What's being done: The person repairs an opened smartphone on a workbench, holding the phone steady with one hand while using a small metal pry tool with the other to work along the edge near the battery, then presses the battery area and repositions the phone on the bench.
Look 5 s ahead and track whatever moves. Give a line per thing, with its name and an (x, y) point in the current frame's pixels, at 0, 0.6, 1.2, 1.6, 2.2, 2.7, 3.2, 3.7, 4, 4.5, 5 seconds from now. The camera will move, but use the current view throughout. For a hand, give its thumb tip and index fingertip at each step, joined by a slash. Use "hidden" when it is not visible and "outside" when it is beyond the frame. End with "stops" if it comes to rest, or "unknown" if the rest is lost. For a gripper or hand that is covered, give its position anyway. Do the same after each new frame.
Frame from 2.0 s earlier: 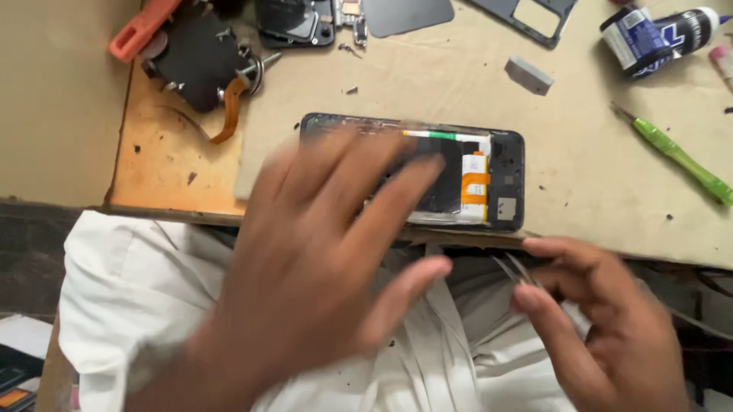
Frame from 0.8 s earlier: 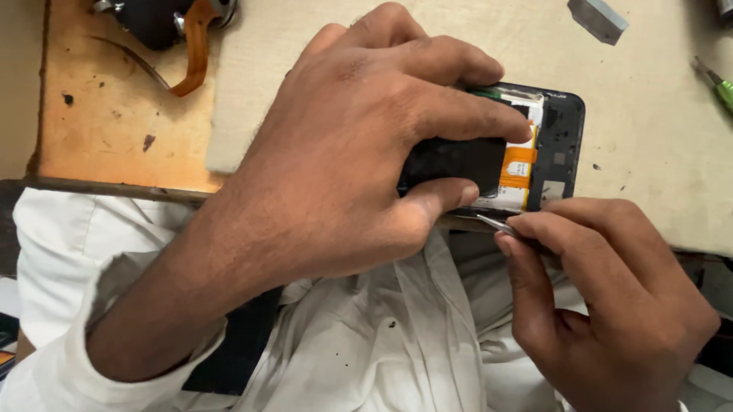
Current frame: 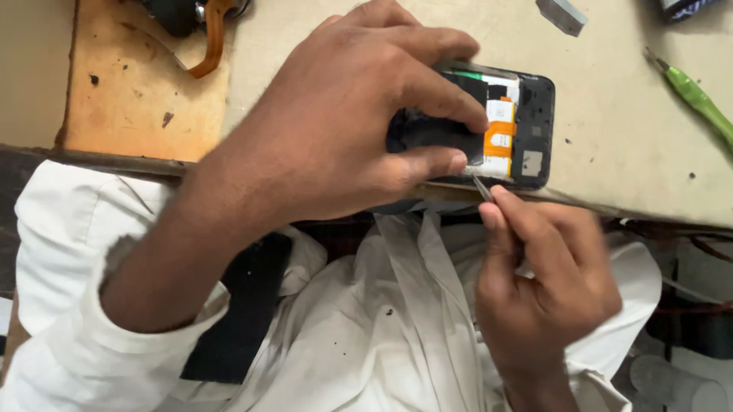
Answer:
opened black smartphone: (421, 128) (455, 153) (449, 145) (448, 143) (447, 140) (451, 139) (451, 139) (479, 147) (479, 147) (474, 150) (471, 150)
metal tweezers: (490, 199) (514, 202) (530, 227) (534, 227) (546, 209) (533, 189) (534, 187) (529, 193) (536, 207) (534, 212) (537, 205)
left hand: (450, 169)/(473, 118) (436, 214)/(469, 126) (443, 212)/(479, 86) (448, 214)/(480, 67) (449, 210)/(480, 68) (447, 209)/(476, 74) (448, 209)/(468, 76) (474, 204)/(474, 98) (462, 217)/(469, 109) (460, 219)/(468, 103) (461, 216)/(470, 100)
right hand: (486, 209)/(503, 199) (517, 215)/(528, 200) (505, 209)/(524, 203) (495, 219)/(528, 210) (526, 194)/(547, 197) (529, 210)/(528, 203) (525, 202)/(522, 195) (520, 210)/(525, 198) (517, 219)/(541, 216) (517, 216)/(528, 212) (532, 220)/(542, 211)

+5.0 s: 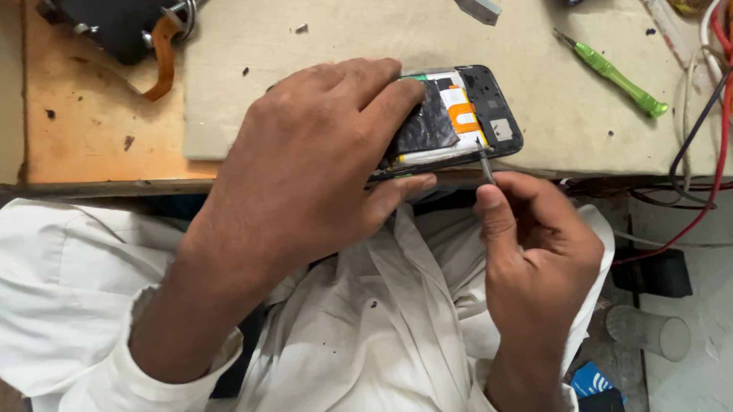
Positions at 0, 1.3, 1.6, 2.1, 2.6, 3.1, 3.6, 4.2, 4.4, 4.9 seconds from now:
opened black smartphone: (415, 126) (413, 126) (414, 126) (411, 127) (412, 127) (411, 129) (409, 127) (410, 127) (410, 128) (398, 127)
metal tweezers: (487, 172) (496, 165) (489, 169) (495, 159) (495, 160) (498, 176) (494, 167) (502, 165) (515, 159) (549, 191)
right hand: (484, 186)/(492, 176) (500, 178)/(493, 171) (486, 181)/(495, 175) (495, 174)/(500, 167) (501, 172)/(495, 173) (484, 178)/(506, 169) (479, 169)/(504, 174) (493, 172)/(508, 167) (520, 173)/(517, 166) (526, 182)/(533, 165)

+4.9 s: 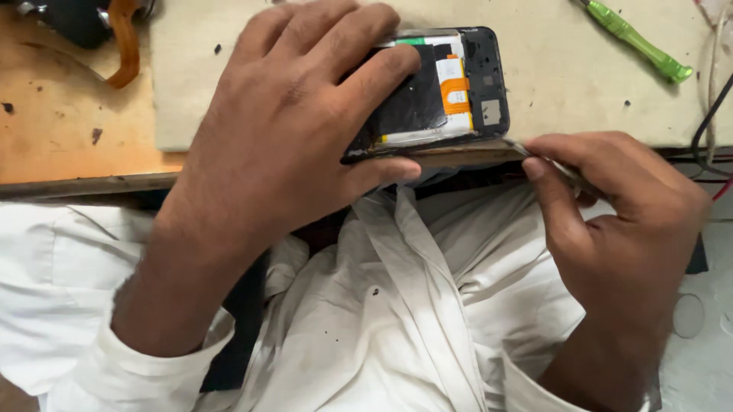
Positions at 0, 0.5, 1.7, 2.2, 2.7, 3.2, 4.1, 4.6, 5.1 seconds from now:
opened black smartphone: (389, 105) (383, 85) (387, 94) stops
metal tweezers: (555, 169) (514, 142) hidden hidden hidden (348, 305) (408, 370) (382, 340) (368, 357)
left hand: (416, 177)/(412, 46) (429, 168)/(421, 76) (424, 247)/(429, 230) unknown
right hand: (531, 160)/(539, 141) (530, 140)/(532, 129) (413, 269)/(422, 253) unknown

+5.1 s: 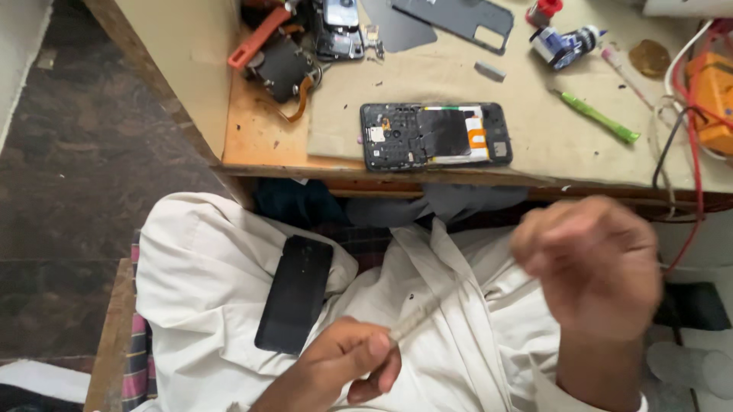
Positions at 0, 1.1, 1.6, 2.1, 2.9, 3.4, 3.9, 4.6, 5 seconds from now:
metal tweezers: (415, 317) (543, 174) (532, 174) (537, 207) (525, 211) (516, 207) (511, 198) (510, 180) (510, 178)
left hand: (383, 337)/(381, 387) (479, 170)/(478, 108) (475, 163)/(473, 120) (472, 163)/(472, 123) (472, 161)/(473, 124) stops
right hand: (543, 259)/(516, 259) (539, 182)/(545, 166) (531, 176)/(536, 163) (522, 205)/(530, 185) (512, 199)/(520, 191) (502, 199)/(511, 189) (504, 203)/(520, 188) (506, 188)/(520, 170) (509, 185)/(519, 168)

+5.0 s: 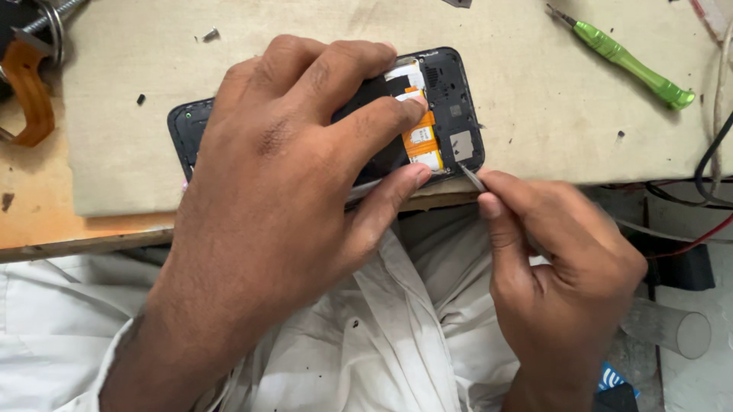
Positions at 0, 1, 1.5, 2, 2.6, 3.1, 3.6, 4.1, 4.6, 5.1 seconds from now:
opened black smartphone: (353, 112) (321, 160) (330, 136) (327, 141) (325, 139) (324, 140) (326, 139) (327, 129) (330, 131) (329, 137)
metal tweezers: (479, 185) (466, 218) (499, 163) (474, 171) (454, 181) (440, 182) (430, 178) (473, 182) (460, 185) (448, 188)
left hand: (420, 177)/(410, 113) (293, 241)/(291, 146) (294, 218)/(290, 131) (301, 232)/(294, 132) (299, 237)/(294, 128) (299, 238)/(294, 129) (302, 233)/(295, 131) (296, 214)/(283, 120) (300, 219)/(288, 124) (302, 225)/(292, 128)
right hand: (477, 195)/(492, 171) (473, 221)/(481, 197) (504, 181)/(498, 142) (489, 189)/(480, 159) (471, 200)/(470, 180) (455, 194)/(456, 169) (447, 200)/(447, 164) (439, 180)/(462, 146) (457, 187)/(476, 165) (444, 194)/(470, 172)

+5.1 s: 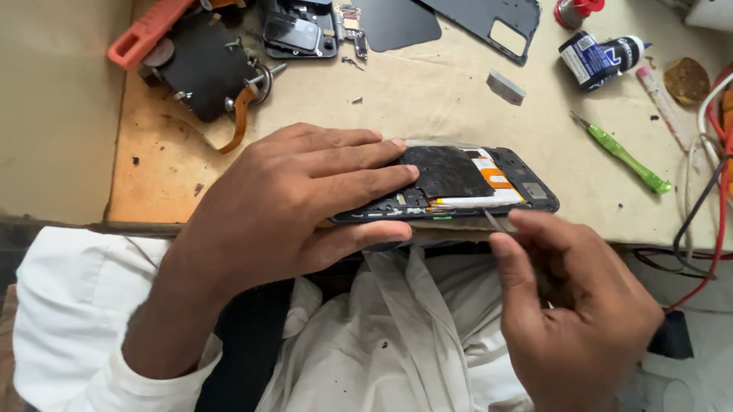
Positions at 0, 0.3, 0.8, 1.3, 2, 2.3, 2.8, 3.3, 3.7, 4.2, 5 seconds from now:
opened black smartphone: (433, 182) (432, 183) (430, 183) (426, 183) (423, 184) (424, 184) (425, 184) (412, 173) (417, 177) (419, 177) (426, 184)
metal tweezers: (502, 229) (512, 235) (499, 227) (495, 223) (496, 233) (491, 230) (494, 233) (471, 247) hidden hidden hidden
left hand: (402, 240)/(406, 173) (404, 241)/(407, 173) (405, 244)/(408, 173) (406, 246)/(408, 172) (402, 243)/(404, 173) (403, 242)/(405, 172) (402, 244)/(405, 172) (397, 239)/(405, 168) (390, 242)/(402, 166) (382, 245)/(402, 166) (359, 238)/(389, 160)
right hand: (498, 234)/(520, 220) (505, 234)/(523, 223) (503, 234)/(512, 226) (503, 237)/(510, 229) (489, 243)/(495, 235) (494, 244)/(484, 236) (496, 251)/(497, 233) (459, 249)/(468, 230) (471, 266)/(468, 256) (439, 297)/(447, 272) (497, 298)/(499, 295)

